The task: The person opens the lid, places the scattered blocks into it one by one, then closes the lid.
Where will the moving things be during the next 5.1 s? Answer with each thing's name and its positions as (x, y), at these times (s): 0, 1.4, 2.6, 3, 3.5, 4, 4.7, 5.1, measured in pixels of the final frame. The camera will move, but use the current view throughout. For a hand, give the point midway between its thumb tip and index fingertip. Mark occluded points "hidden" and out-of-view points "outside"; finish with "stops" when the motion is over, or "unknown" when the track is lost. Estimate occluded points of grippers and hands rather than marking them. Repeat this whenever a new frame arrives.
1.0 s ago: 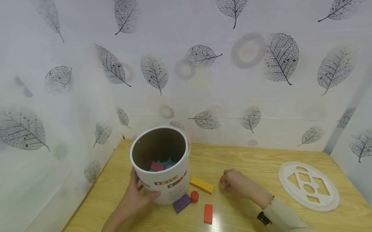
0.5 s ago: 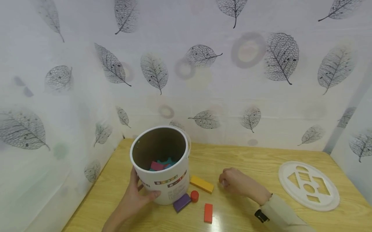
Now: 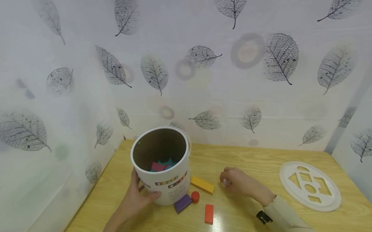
small pink block: (226, 182) (212, 136) (157, 142) (157, 143) (155, 170) stops
right hand: (225, 185) (207, 139) (155, 146) (155, 145) (161, 143) (191, 150) (206, 191) (213, 192)

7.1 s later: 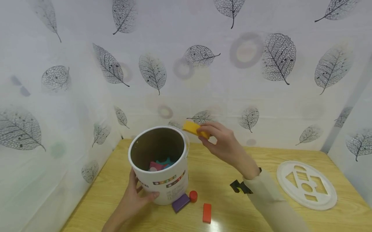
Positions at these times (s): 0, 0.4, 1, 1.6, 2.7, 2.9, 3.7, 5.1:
long yellow block: (196, 130) (178, 130) (157, 137) (158, 137) (155, 165) stops
right hand: (199, 137) (182, 138) (161, 144) (161, 144) (168, 142) (178, 145) (203, 216) (205, 224)

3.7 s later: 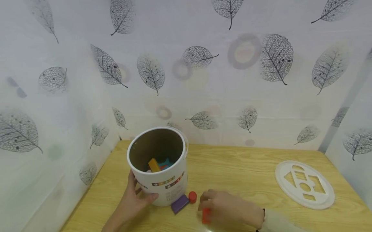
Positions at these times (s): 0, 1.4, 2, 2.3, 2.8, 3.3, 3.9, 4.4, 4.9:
red rectangular block: (206, 215) (209, 215) (210, 206) (213, 185) (221, 148) (216, 141) (190, 134) (171, 136) (164, 139)
right hand: (202, 217) (204, 224) (208, 221) (212, 194) (219, 156) (213, 149) (187, 142) (167, 146) (161, 145)

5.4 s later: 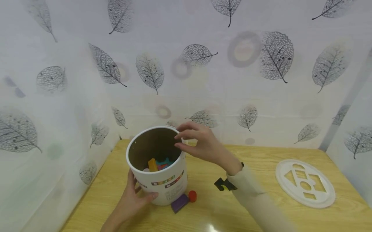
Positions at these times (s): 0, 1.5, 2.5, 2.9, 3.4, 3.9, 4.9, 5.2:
red cylinder block: (192, 196) hidden (217, 153) (209, 137) (179, 130) (161, 137) hidden hidden
right hand: (176, 145) (194, 202) (218, 157) (209, 142) (176, 136) (157, 142) (179, 146) (194, 177)

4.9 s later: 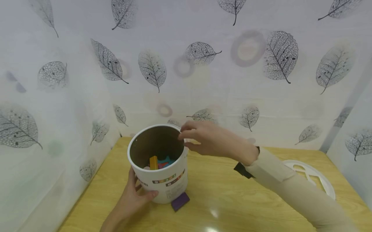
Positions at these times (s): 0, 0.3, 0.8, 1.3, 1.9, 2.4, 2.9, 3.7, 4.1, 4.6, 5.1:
purple rectangular block: (180, 202) (180, 202) (180, 202) (186, 202) (202, 200) (206, 188) (214, 169) (205, 133) (176, 127) (157, 137) (159, 139)
right hand: (182, 145) (196, 176) (191, 209) (192, 210) (200, 201) (205, 193) (210, 170) (202, 135) (173, 130) (154, 140) (154, 141)

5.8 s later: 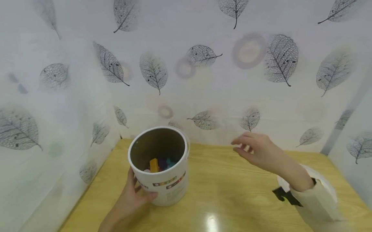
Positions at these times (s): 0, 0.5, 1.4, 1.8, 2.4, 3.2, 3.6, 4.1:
white shape-sorter lid: (307, 186) (307, 186) (306, 187) (304, 181) (289, 166) (270, 172) (249, 157) (203, 147)
right hand: (233, 150) (284, 199) (287, 195) (288, 191) (301, 175) (297, 169) (278, 155) (232, 140)

